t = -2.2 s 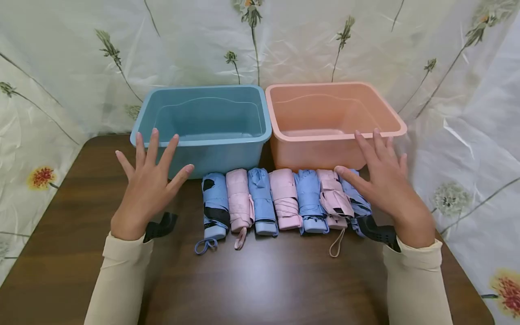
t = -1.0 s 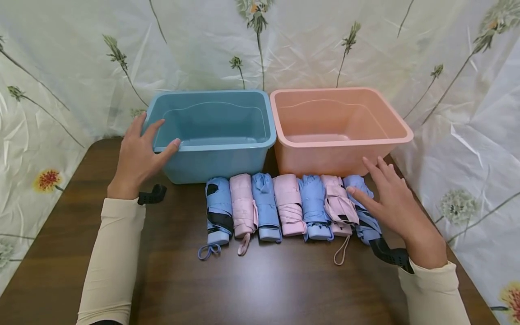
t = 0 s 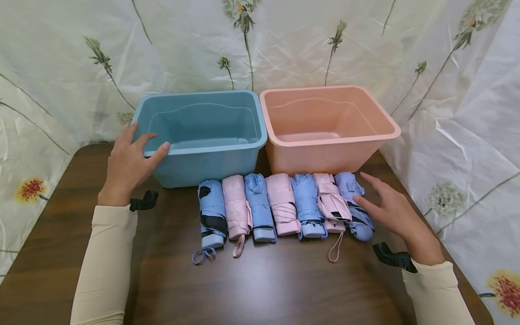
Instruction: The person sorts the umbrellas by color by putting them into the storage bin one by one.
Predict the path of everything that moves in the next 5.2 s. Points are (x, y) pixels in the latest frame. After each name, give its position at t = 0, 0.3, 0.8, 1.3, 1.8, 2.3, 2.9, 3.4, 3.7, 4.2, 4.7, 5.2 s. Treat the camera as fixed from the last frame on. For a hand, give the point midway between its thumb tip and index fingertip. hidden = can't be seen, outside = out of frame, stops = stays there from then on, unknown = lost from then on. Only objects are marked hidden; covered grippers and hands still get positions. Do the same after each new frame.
blue folded umbrella with black pattern: (354, 207) (354, 207) (354, 207) (353, 206) (353, 206) (357, 207) (362, 197) (343, 181) (327, 163) (297, 138) (269, 116) (255, 110)
right hand: (363, 185) (361, 190) (357, 195) (356, 195) (356, 192) (361, 192) (368, 184) (353, 167) (339, 150) (310, 126) (282, 105) (265, 98)

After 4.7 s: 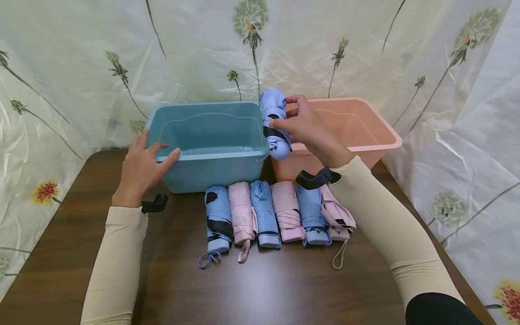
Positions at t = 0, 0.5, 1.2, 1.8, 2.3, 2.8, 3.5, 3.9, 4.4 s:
blue folded umbrella with black pattern: (275, 124) (262, 119) (248, 127) (199, 151) stops
right hand: (287, 114) (272, 108) (264, 109) (275, 109) (301, 126) (327, 137) (349, 154) (351, 166) (350, 180)

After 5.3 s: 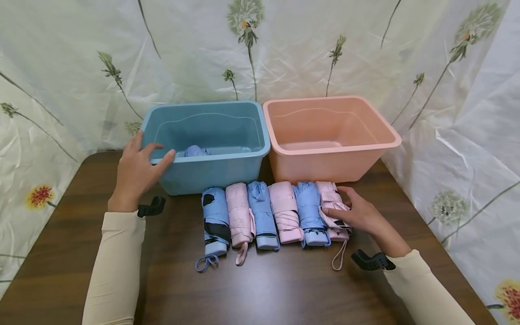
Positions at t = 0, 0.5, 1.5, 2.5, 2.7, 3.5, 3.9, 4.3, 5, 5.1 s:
pink folded umbrella with black pattern: (334, 211) (334, 211) (339, 211) (347, 205) (345, 202) (344, 166) (337, 137) (323, 120) (298, 111) (296, 113)
right hand: (338, 196) (339, 198) (348, 197) (356, 190) (355, 188) (356, 153) (344, 123) (334, 110) (310, 104) (308, 105)

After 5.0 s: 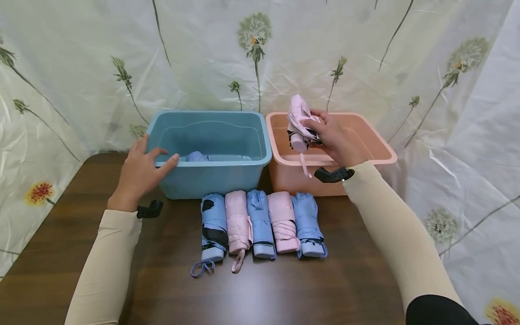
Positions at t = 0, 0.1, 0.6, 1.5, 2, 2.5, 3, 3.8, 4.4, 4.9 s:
pink folded umbrella with black pattern: (301, 123) (299, 125) (291, 135) (285, 148) (284, 155) stops
right hand: (312, 117) (310, 118) (302, 130) (294, 135) (302, 128) (304, 123) (325, 134) (329, 189) (319, 205) (315, 208)

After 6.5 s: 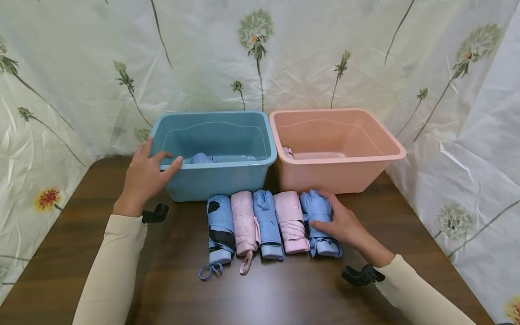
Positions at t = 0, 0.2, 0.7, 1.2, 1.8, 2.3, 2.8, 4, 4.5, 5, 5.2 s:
blue folded umbrella: (320, 223) (324, 222) (328, 218) (320, 206) (304, 175) (289, 153) (276, 133) (259, 127) (258, 130) (250, 141) (241, 155)
right hand: (323, 205) (328, 203) (331, 199) (324, 185) (308, 155) (291, 135) (281, 115) (264, 112) (262, 117) (261, 120) (263, 121)

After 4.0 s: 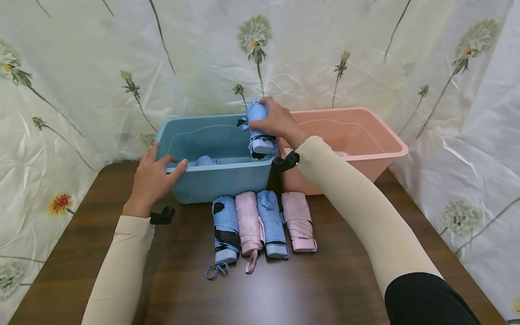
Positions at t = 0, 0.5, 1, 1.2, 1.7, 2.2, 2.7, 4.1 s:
blue folded umbrella: (260, 128) (259, 132) (252, 143) (243, 156) stops
right hand: (265, 114) (263, 119) (262, 122) (264, 123) (267, 123) (285, 131) (303, 148) (311, 203)

